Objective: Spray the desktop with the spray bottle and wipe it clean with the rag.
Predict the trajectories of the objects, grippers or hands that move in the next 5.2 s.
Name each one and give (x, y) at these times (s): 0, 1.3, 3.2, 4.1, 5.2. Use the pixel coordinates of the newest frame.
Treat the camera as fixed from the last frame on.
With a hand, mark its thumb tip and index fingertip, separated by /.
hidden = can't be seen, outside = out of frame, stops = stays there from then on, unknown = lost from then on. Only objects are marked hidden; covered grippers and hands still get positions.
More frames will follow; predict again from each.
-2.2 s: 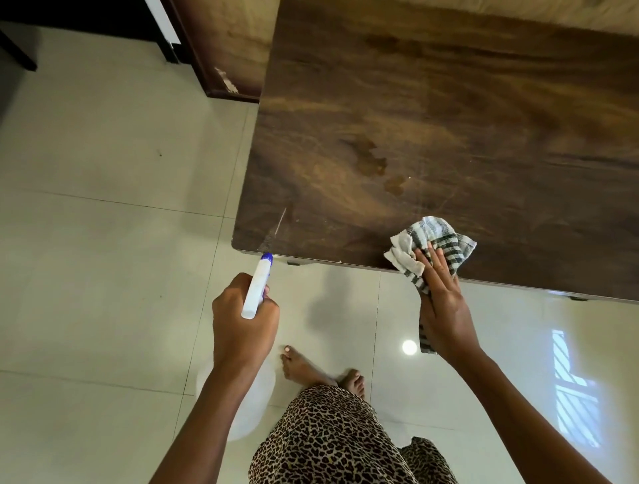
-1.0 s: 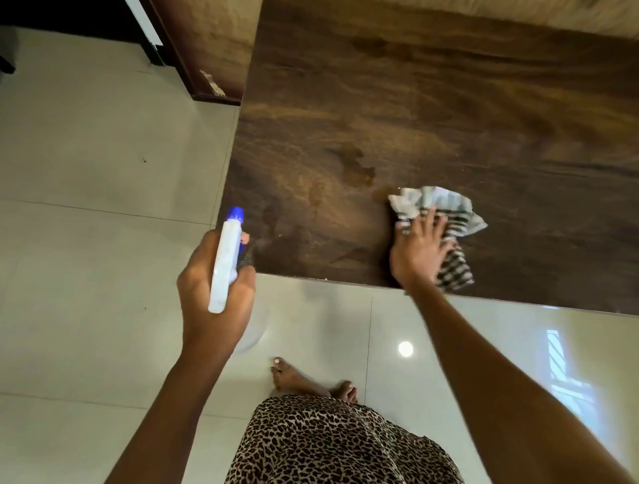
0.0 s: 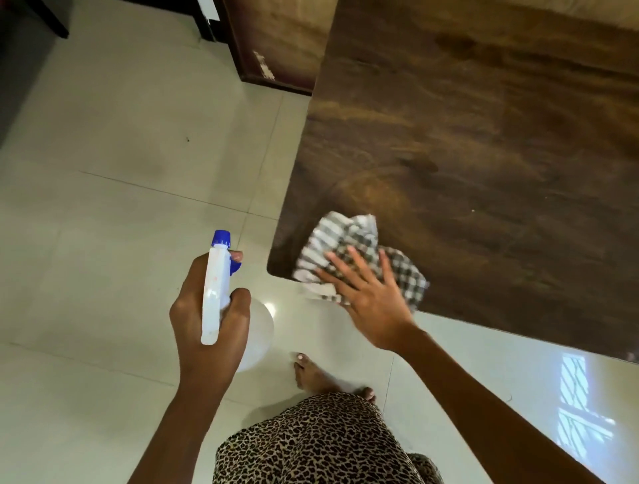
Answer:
white spray bottle with blue nozzle: (228, 304) (202, 227) (299, 173) (284, 190) (251, 233)
black and white checkered rag: (357, 261) (341, 224) (466, 212) (479, 270) (386, 219)
left hand: (235, 291)/(231, 262) (215, 212)/(207, 189) (297, 156)/(304, 135) (285, 180)/(270, 143) (258, 209)/(250, 180)
right hand: (342, 299)/(324, 263) (327, 259)/(313, 228) (441, 226)/(453, 195) (431, 257)/(437, 251) (361, 235)/(365, 199)

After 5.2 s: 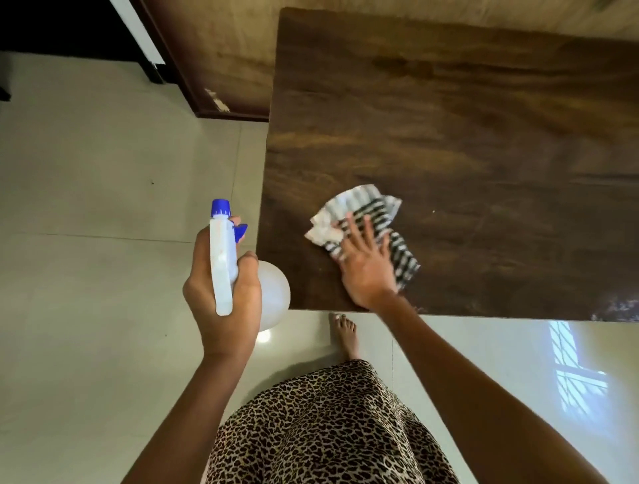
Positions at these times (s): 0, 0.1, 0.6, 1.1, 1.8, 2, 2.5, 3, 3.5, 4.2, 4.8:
white spray bottle with blue nozzle: (240, 274) (247, 262) (306, 190) (354, 187) (319, 196) (304, 196) (305, 141) (302, 118) (288, 76) (293, 83) (287, 85)
black and white checkered rag: (363, 234) (352, 247) (442, 180) (479, 187) (463, 153) (446, 149) (434, 143) (468, 142) (371, 127) (384, 128) (379, 64)
left hand: (243, 252)/(231, 225) (252, 237)/(240, 211) (313, 176)/(321, 146) (383, 149)/(380, 152) (327, 143)/(323, 138) (312, 142)/(305, 139) (322, 90)/(323, 86) (319, 78)/(320, 70) (292, 57)/(286, 37) (296, 66)/(289, 55) (295, 62)/(288, 64)
right hand: (342, 252)/(341, 218) (340, 271)/(330, 237) (423, 191)/(427, 164) (477, 220)/(470, 174) (460, 191)/(454, 143) (444, 186)/(438, 137) (429, 179)/(427, 131) (457, 156)/(463, 129) (360, 152)/(354, 120) (365, 157)/(354, 129) (357, 89)/(351, 66)

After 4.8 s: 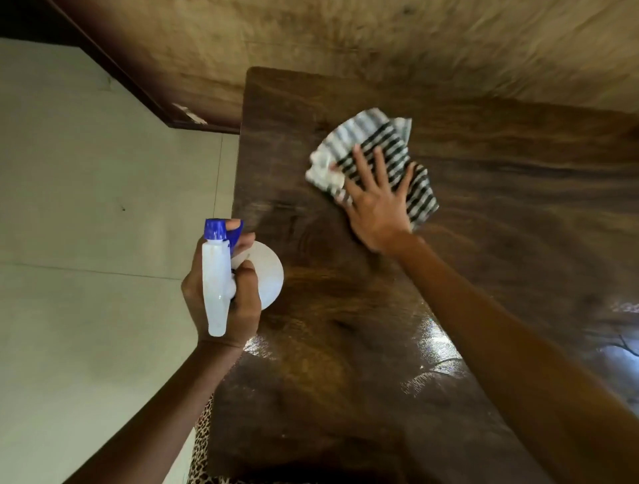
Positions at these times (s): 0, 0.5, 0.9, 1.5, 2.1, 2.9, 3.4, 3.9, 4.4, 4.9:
white spray bottle with blue nozzle: (233, 279) (233, 283) (232, 285) (235, 282) (241, 282) (236, 277) (120, 402) (127, 433) (132, 407) outside
black and white checkered rag: (372, 167) (472, 114) (336, 187) (288, 106) (317, 89) (354, 131) (320, 318) (283, 241) (392, 239) (261, 352)
left hand: (242, 251)/(237, 231) (238, 257)/(238, 246) (248, 254)/(234, 245) (243, 250)/(239, 247) (241, 250)/(244, 242) (238, 256)/(225, 228) (127, 386)/(107, 348) (132, 411)/(117, 378) (143, 386)/(130, 363) outside/(93, 449)
right hand: (342, 197)/(337, 163) (421, 104)/(431, 94) (325, 230)/(311, 194) (260, 148)/(254, 117) (271, 103)/(274, 87) (308, 147)/(314, 127) (314, 362)/(283, 333) (256, 282)/(252, 247) (352, 241)/(361, 221) (237, 408)/(214, 376)

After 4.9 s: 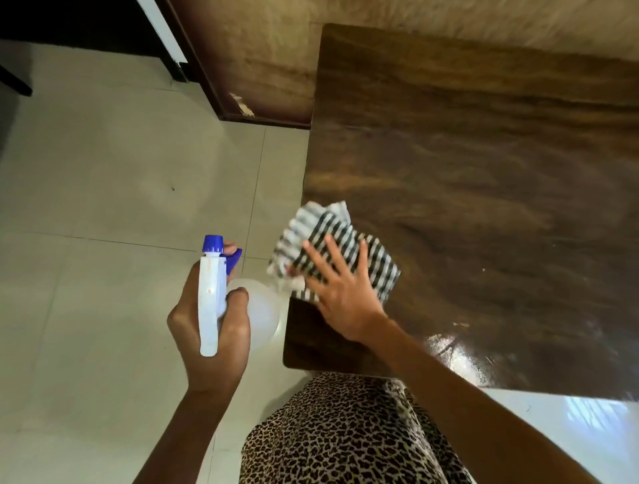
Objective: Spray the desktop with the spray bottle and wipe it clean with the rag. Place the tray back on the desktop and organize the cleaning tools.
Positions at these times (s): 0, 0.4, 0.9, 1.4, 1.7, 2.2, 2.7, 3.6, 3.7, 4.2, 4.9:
white spray bottle with blue nozzle: (226, 302) (222, 394) (214, 471) (230, 405) (306, 312) (327, 297) (319, 317) stops
black and white checkered rag: (332, 256) (456, 318) (322, 313) (417, 311) (429, 301) (402, 302) (388, 296) stops
left hand: (235, 291)/(228, 255) (240, 407)/(224, 356) (217, 483)/(209, 448) (243, 408)/(230, 371) (329, 307)/(311, 281) (375, 312)/(330, 262) (380, 423)/(305, 320) unknown
right hand: (310, 307)/(293, 270) (423, 340)/(423, 313) (287, 339)/(285, 302) (397, 337)/(395, 306) (392, 284)/(409, 265) (358, 296)/(382, 265) (423, 318)/(461, 267) unknown

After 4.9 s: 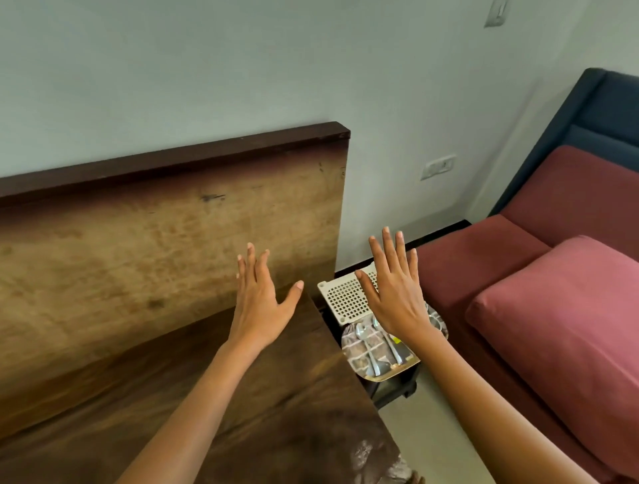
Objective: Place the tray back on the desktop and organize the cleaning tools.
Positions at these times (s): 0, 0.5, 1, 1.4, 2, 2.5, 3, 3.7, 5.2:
patterned tray with two spoons and two steel cups: (391, 341) (391, 341) (391, 341) (392, 335) (402, 327) (418, 272) (446, 291) (354, 452) outside
left hand: (300, 276)/(263, 242) (340, 299)/(341, 310) (361, 363)/(371, 377) (357, 367)/(358, 357) (362, 358)/(358, 353) (363, 305)/(356, 298) (360, 349)/(347, 335) outside outside
right hand: (361, 270)/(375, 235) (447, 261)/(439, 271) (453, 301)/(446, 308) (437, 306)/(426, 315) (442, 294)/(433, 305) (466, 237)/(456, 240) (511, 235)/(503, 240) (429, 334)/(421, 341) (156, 424)/(145, 431)

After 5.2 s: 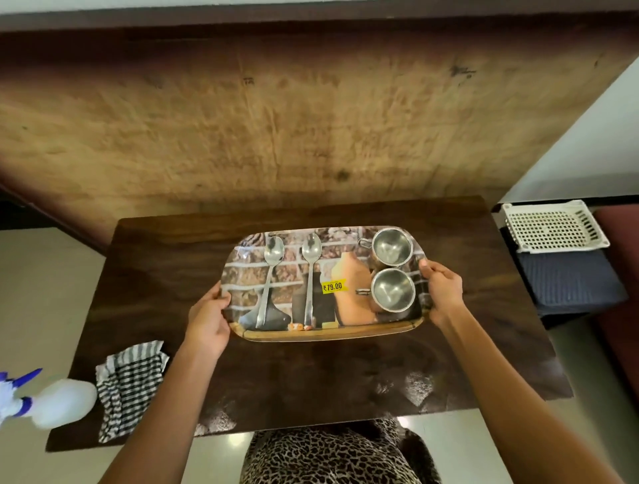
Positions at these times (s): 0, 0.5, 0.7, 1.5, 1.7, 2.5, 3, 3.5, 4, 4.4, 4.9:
white spray bottle with blue nozzle: (42, 402) (42, 402) (42, 402) (42, 402) (42, 402) (42, 402) (42, 402) (42, 402) (42, 402) (54, 404) outside
black and white checkered rag: (130, 387) (130, 387) (130, 387) (130, 387) (130, 387) (130, 387) (130, 387) (130, 387) (141, 383) (149, 394) (110, 436)
patterned tray with two spoons and two steel cups: (326, 283) (321, 306) (323, 309) (326, 305) (326, 303) (342, 287) stops
left hand: (230, 298)/(233, 281) (248, 315)/(244, 302) (258, 312)/(253, 302) (269, 304)/(261, 299) (269, 303)/(260, 297) (206, 360)/(208, 348) outside (13, 444)/outside (69, 396)/(50, 390) (69, 396)/(58, 391) (16, 463)/outside
right hand: (420, 262)/(415, 264) (388, 289)/(388, 289) (384, 288)/(385, 290) (386, 280)/(391, 284) (390, 278)/(391, 279) (339, 308)/(345, 297) (178, 405)/(198, 373) (68, 408)/(109, 360) (100, 399)/(136, 365) (129, 418)/(135, 388) (97, 431)/(107, 410)

